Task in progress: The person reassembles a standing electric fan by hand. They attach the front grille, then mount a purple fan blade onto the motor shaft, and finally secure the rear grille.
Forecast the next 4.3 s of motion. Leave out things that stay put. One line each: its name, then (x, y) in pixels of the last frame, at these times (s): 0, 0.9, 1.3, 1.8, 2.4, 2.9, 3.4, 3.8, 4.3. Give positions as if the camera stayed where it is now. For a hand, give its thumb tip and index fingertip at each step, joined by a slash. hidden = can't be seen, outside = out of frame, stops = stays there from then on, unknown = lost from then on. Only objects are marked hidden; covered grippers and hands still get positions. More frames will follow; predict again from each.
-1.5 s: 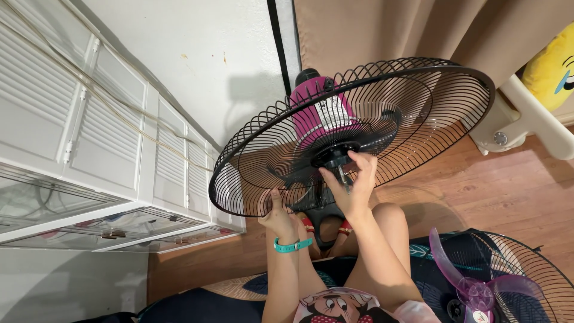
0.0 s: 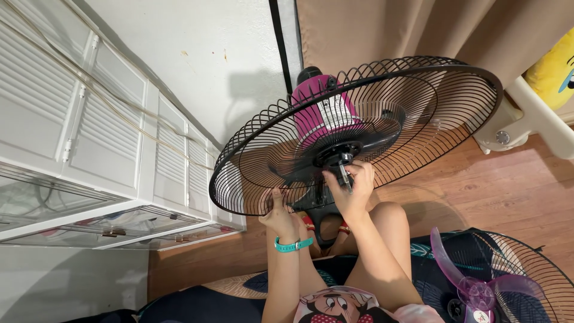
right hand: (326, 172)/(345, 168) (328, 167)/(356, 155) (327, 169)/(347, 169) (330, 169)/(354, 169) (332, 168)/(345, 158) (327, 166)/(351, 154) (324, 171)/(346, 171) (332, 169)/(347, 169) (326, 170)/(341, 154)

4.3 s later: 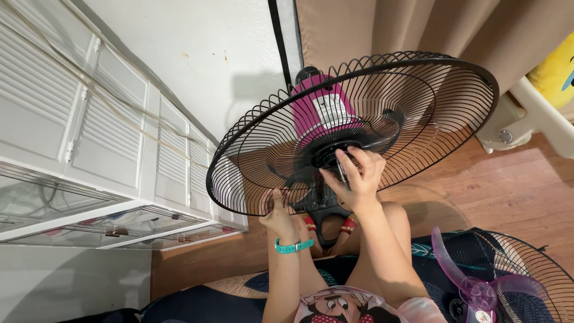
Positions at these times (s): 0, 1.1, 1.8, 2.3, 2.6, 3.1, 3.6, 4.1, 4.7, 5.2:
right hand: (325, 168)/(339, 153) (326, 164)/(345, 149) (328, 168)/(339, 152) (332, 167)/(340, 153) (323, 168)/(356, 150) (325, 168)/(353, 154) (330, 173)/(338, 161) (325, 167)/(349, 150) (324, 168)/(353, 163) (332, 167)/(339, 153)

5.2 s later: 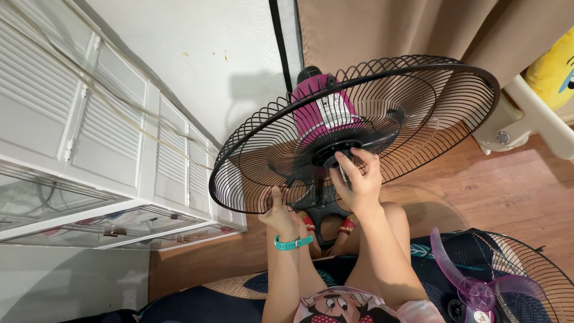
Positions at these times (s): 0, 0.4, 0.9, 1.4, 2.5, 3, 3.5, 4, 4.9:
black plastic grille lock nut: (338, 159) (338, 158) (338, 159) (338, 157) (343, 172) (341, 164) (339, 160) stops
right hand: (333, 168)/(340, 153) (323, 167)/(355, 166) (329, 168)/(347, 153) (322, 165)/(354, 161) (345, 170)/(353, 163) (329, 169)/(347, 159) (329, 167)/(338, 156) (325, 163)/(354, 153) (338, 170)/(332, 160)

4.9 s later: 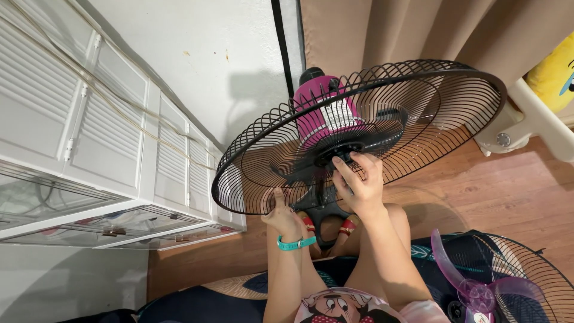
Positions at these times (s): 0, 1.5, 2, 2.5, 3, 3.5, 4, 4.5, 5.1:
right hand: (341, 170)/(336, 160) (333, 171)/(340, 157) (348, 171)/(325, 161) (329, 164)/(343, 153) (326, 162)/(353, 155) (354, 170)/(335, 167) (334, 170)/(350, 154) (331, 169)/(364, 155) (341, 168)/(335, 157)

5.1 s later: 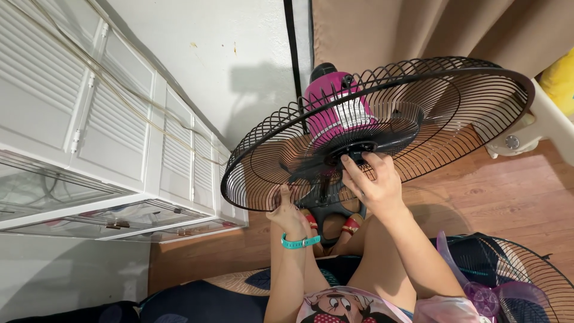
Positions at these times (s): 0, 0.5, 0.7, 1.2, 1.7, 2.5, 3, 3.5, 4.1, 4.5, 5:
right hand: (349, 168)/(344, 156) (337, 165)/(369, 157) (335, 170)/(370, 159) (334, 167)/(360, 150) (339, 166)/(348, 155) (339, 170)/(362, 164) (333, 169)/(361, 154) (343, 170)/(362, 156) (339, 169)/(367, 155) (337, 169)/(367, 158) (341, 170)/(351, 157)

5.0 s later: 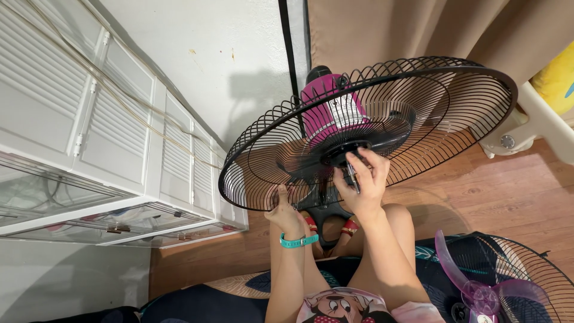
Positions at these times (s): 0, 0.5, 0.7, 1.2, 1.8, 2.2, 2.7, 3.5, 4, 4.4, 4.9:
right hand: (339, 168)/(349, 155) (333, 169)/(359, 153) (330, 170)/(358, 153) (334, 169)/(360, 155) (334, 168)/(349, 155) (331, 168)/(363, 152) (338, 165)/(360, 153) (338, 164)/(361, 152) (341, 165)/(359, 149) (339, 166)/(361, 149) (335, 167)/(371, 152)

